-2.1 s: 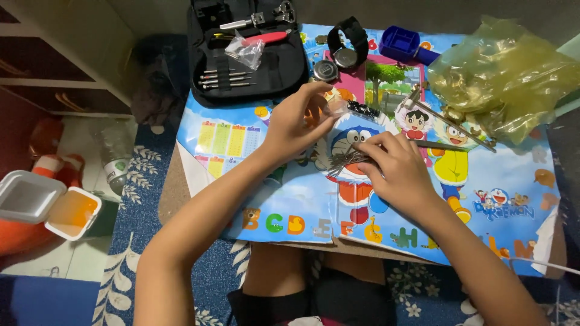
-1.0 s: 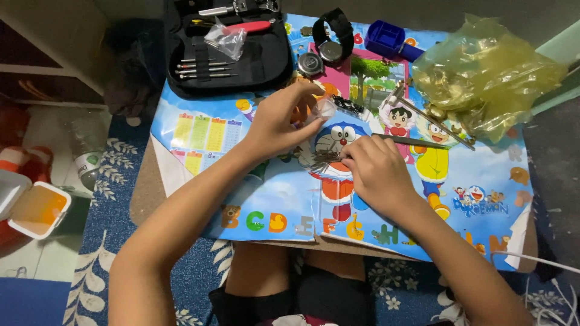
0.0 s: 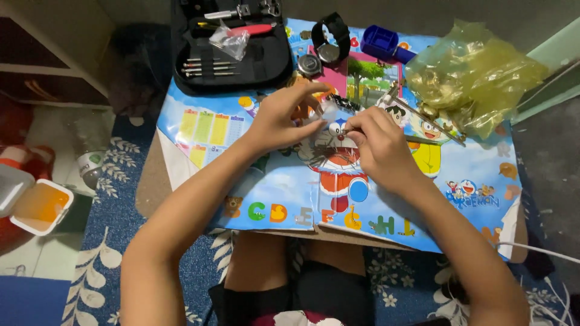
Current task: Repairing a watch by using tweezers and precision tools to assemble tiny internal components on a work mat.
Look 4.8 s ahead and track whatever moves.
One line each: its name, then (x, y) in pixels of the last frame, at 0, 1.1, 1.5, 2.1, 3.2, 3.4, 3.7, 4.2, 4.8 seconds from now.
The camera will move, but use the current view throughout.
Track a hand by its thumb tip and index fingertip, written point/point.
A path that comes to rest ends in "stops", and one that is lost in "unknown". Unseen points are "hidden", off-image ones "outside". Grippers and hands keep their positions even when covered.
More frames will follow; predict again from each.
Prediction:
left hand: (323, 122)/(327, 88) (322, 127)/(332, 92) (323, 128)/(332, 91) (320, 119)/(325, 84) (323, 128)/(332, 98) (323, 124)/(331, 96) (324, 124)/(329, 99) stops
right hand: (348, 128)/(345, 130) (337, 106)/(339, 115) (329, 110)/(321, 106) (346, 126)/(343, 116) (337, 110)/(338, 112) (347, 104)/(340, 110) (341, 116)/(342, 115) (339, 130)/(343, 128) (338, 114)/(338, 119)

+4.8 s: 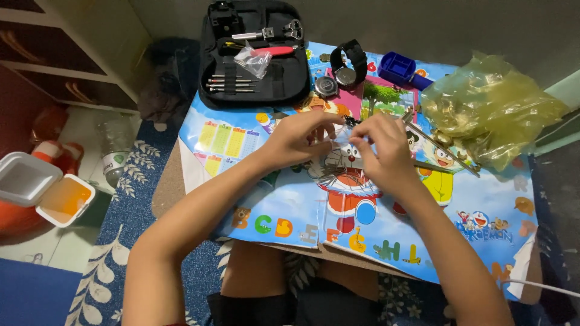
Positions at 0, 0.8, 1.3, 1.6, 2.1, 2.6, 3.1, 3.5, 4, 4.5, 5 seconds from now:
small clear plastic bag: (338, 139) (337, 140) (339, 142) (340, 144) (339, 142) (338, 140) (335, 140) (332, 140) (326, 136) (326, 131) (322, 130)
bunch of thin metal watch pins: (344, 176) (344, 176) (344, 176) (344, 176) (344, 176) (344, 176) (338, 177) (336, 176) (327, 179) (333, 178) (340, 172)
left hand: (330, 146)/(342, 122) (331, 146)/(340, 119) (336, 150)/(342, 121) (336, 153)/(345, 126) (335, 149)/(345, 123) (332, 148)/(340, 123) (332, 148)/(339, 121) (333, 147)/(339, 122) (330, 141)/(332, 113) (329, 134)/(331, 110) (330, 128)/(326, 92)
right hand: (350, 135)/(349, 139) (367, 154)/(364, 148) (356, 152)/(358, 151) (359, 133)/(361, 136) (357, 132)/(354, 132) (341, 191)/(350, 158) (340, 189)/(338, 161) (338, 204)/(336, 162) (321, 192)/(315, 176) (335, 178)/(334, 176) (342, 184)/(334, 161)

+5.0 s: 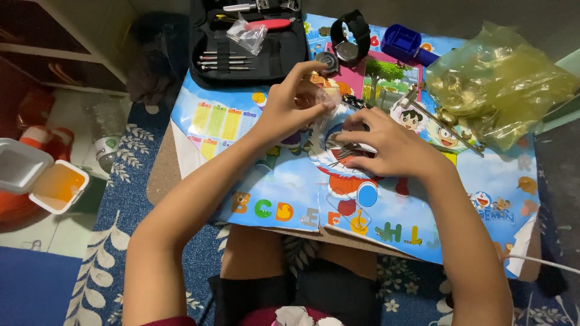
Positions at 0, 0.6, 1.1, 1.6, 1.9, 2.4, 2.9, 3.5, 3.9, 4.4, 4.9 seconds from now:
small clear plastic bag: (324, 107) (325, 107) (324, 108) (330, 116) (337, 128) (334, 134) (331, 133) stops
bunch of thin metal watch pins: (344, 151) (345, 153) (342, 151) (355, 132) (355, 130) (352, 130) (344, 131) (339, 132) (340, 136) stops
left hand: (332, 104)/(327, 65) (333, 111)/(326, 65) (333, 110)/(326, 63) (332, 124)/(335, 75) (333, 138)/(345, 90) (337, 141)/(348, 96) (333, 137)/(348, 98) (336, 132)/(348, 97) (334, 137)/(347, 97) (333, 140)/(350, 101) (331, 136)/(346, 96)
right hand: (344, 164)/(336, 141) (351, 152)/(342, 146) (337, 147)/(340, 147) (355, 133)/(351, 134) (357, 126)/(354, 128) (358, 121)/(351, 121) (351, 114)/(344, 123) (343, 121)/(338, 122) (337, 125)/(333, 123) (338, 127)/(337, 118) (339, 125)/(336, 110)

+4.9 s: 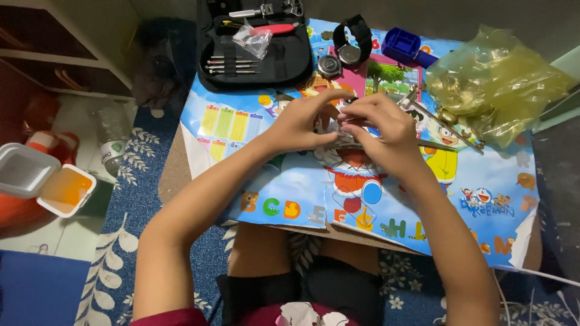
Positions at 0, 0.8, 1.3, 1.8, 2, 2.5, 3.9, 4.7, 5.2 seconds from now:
small clear plastic bag: (333, 129) (330, 117) (325, 99) (327, 107) stops
bunch of thin metal watch pins: (345, 134) (349, 149) (349, 149) (352, 147) (353, 145) (353, 146) (351, 143) (343, 144) (343, 142)
left hand: (335, 134)/(350, 95) (337, 125)/(341, 81) (333, 105)/(325, 67) (335, 113)/(334, 76) (333, 117)/(333, 80) (332, 120)/(336, 83) (333, 113)/(331, 76) (334, 118)/(334, 82) (337, 115)/(337, 81)
right hand: (343, 122)/(340, 109) (364, 123)/(362, 122) (351, 159)/(352, 133) (357, 157)/(359, 132) (362, 147)/(359, 129) (362, 152)/(371, 95) (362, 140)/(370, 133) (354, 150)/(359, 143) (352, 149)/(354, 136)

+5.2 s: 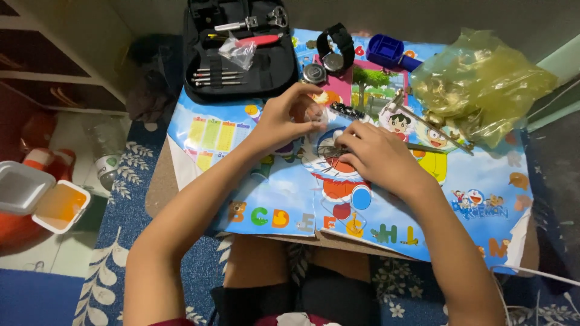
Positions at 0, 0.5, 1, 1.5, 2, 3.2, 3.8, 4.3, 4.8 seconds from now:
small clear plastic bag: (315, 119) (314, 118) (314, 122) (318, 126) (319, 141) (325, 144) (324, 142) (318, 138) (319, 137)
bunch of thin metal watch pins: (332, 151) (328, 152) (327, 153) (342, 141) (345, 134) (335, 141) (332, 139) (331, 152) (331, 152)
left hand: (324, 125)/(321, 92) (324, 126)/(319, 92) (325, 130)/(320, 88) (323, 135)/(319, 77) (328, 147)/(334, 101) (327, 145)/(343, 111) (327, 149)/(340, 107) (323, 137)/(328, 91) (323, 137)/(321, 87)
right hand: (341, 158)/(343, 145) (335, 153)/(339, 148) (343, 150)/(341, 151) (344, 138)/(347, 139) (349, 130)/(349, 128) (345, 122)/(348, 134) (337, 134)/(336, 133) (358, 128)/(355, 121) (356, 148)/(356, 143)

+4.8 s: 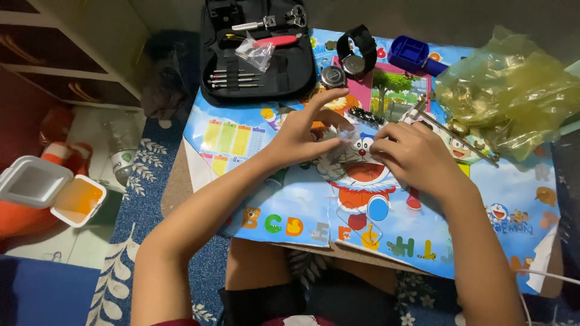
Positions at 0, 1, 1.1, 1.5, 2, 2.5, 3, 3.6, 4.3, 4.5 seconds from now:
small clear plastic bag: (339, 143) (344, 153) (341, 148) (326, 114) (335, 126) (334, 125) (332, 125) (333, 129) stops
bunch of thin metal watch pins: (350, 159) (350, 159) (350, 159) (336, 155) (340, 163) (339, 166) (337, 167) (341, 166) (337, 168) (337, 169)
left hand: (343, 143)/(344, 91) (348, 159)/(360, 107) (348, 154)/(355, 101) (336, 115)/(325, 74) (340, 135)/(344, 105) (342, 130)/(339, 113) (340, 125)/(337, 111) (337, 131)/(341, 118) stops
right hand: (375, 154)/(376, 149) (363, 144)/(360, 144) (370, 140)/(366, 141) (344, 150)/(337, 157) (348, 152)/(342, 151) (346, 177)/(342, 160) (339, 171)/(337, 162) (342, 179)/(337, 149) (335, 170)/(337, 165) (335, 169)/(337, 165)

